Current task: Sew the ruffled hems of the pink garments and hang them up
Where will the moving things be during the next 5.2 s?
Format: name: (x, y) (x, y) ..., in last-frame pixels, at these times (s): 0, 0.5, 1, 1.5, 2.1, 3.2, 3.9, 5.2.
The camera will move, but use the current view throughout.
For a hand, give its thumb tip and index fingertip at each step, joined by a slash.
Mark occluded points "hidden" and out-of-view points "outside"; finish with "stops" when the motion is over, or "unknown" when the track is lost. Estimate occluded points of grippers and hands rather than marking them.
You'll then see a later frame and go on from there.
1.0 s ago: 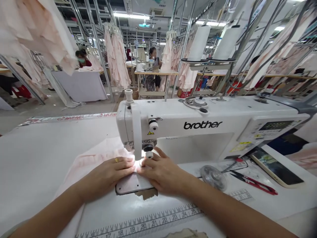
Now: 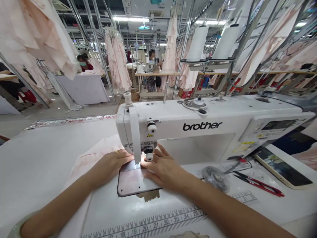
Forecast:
small pink ruffled garment piece: (92, 159) (84, 196) (83, 190) (82, 190) (87, 183) (85, 175) (86, 173) (70, 211)
left hand: (122, 159)/(133, 158) (113, 152)/(117, 147) (131, 168)/(130, 167) (123, 185)/(139, 174) (126, 178)/(140, 168) (126, 171)/(139, 168) (126, 163)/(136, 160) (61, 236)/(74, 208)
right hand: (144, 175)/(142, 168) (141, 180)/(137, 171) (140, 202)/(138, 194) (139, 190)/(140, 184) (141, 184)/(140, 174) (142, 185)/(138, 169) (142, 178)/(142, 169) outside

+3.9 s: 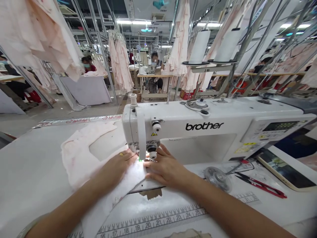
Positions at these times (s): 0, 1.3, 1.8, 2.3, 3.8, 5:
small pink ruffled garment piece: (92, 171) (75, 208) (70, 223) (80, 215) (113, 201) (108, 209)
left hand: (129, 162)/(139, 160) (68, 231)/(79, 204) (82, 237)/(92, 206) (101, 222)/(103, 193) (129, 186)/(138, 164) unknown
right hand: (145, 177)/(145, 168) outside outside outside (142, 185)/(140, 173) (147, 203)/(133, 189)

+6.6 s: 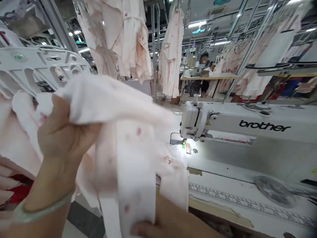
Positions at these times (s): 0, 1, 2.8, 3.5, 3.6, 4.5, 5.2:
large pink floral garment panel: (126, 139) (149, 147) (154, 148) (150, 145) stops
right hand: (138, 235)/(130, 208) (171, 174)/(160, 162) (187, 163)/(189, 165) (189, 164)/(191, 168) (189, 163)/(189, 165) (186, 160)/(185, 158) (189, 156)/(188, 155)

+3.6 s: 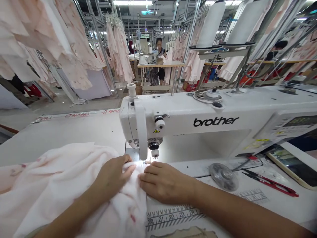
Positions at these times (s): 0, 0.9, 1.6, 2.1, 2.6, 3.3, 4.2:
large pink floral garment panel: (74, 185) (76, 191) (76, 187) (84, 183) (84, 190) (80, 188) (80, 189)
left hand: (133, 164)/(129, 170) (132, 164)/(132, 164) (135, 155)/(135, 159) unknown
right hand: (145, 185)/(146, 186) (142, 181)/(141, 177) (145, 171)/(145, 169) (145, 172)/(148, 168) (146, 181)/(153, 176) outside (146, 196)/(149, 198)

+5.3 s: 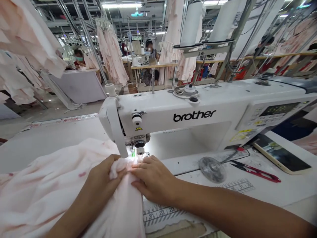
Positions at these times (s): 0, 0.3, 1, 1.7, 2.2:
left hand: (125, 170)/(121, 168) (121, 174)/(126, 174) (119, 185)/(136, 179) (126, 173)/(135, 173) (126, 177)/(139, 173)
right hand: (134, 183)/(130, 177) (138, 182)/(128, 182) (141, 197)/(150, 188) (139, 187)/(146, 183) (139, 180)/(143, 175)

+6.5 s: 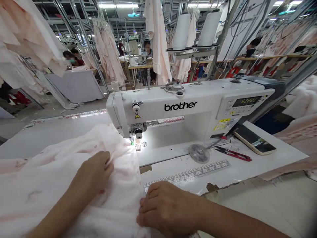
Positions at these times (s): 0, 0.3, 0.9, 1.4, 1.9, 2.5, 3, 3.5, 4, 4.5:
large pink floral garment panel: (74, 182) (80, 173) (87, 159) (86, 161) (83, 161) (85, 163) (84, 164) (86, 160) (85, 157) (87, 155)
left hand: (110, 160)/(103, 169) (115, 162)/(130, 151) (119, 147)/(124, 154) (120, 156)/(118, 153) (118, 153)/(113, 150) (110, 155)/(103, 157) (109, 160)/(103, 168) (109, 164)/(127, 153) (116, 146)/(126, 145) unknown
right hand: (146, 222)/(145, 226) (146, 213)/(135, 216) (142, 194)/(142, 195) (138, 194)/(141, 192) (136, 180)/(142, 178) (138, 177)/(143, 179) (136, 179)/(140, 177) (137, 176)/(143, 178) (134, 161)/(137, 164) (136, 154)/(133, 153)

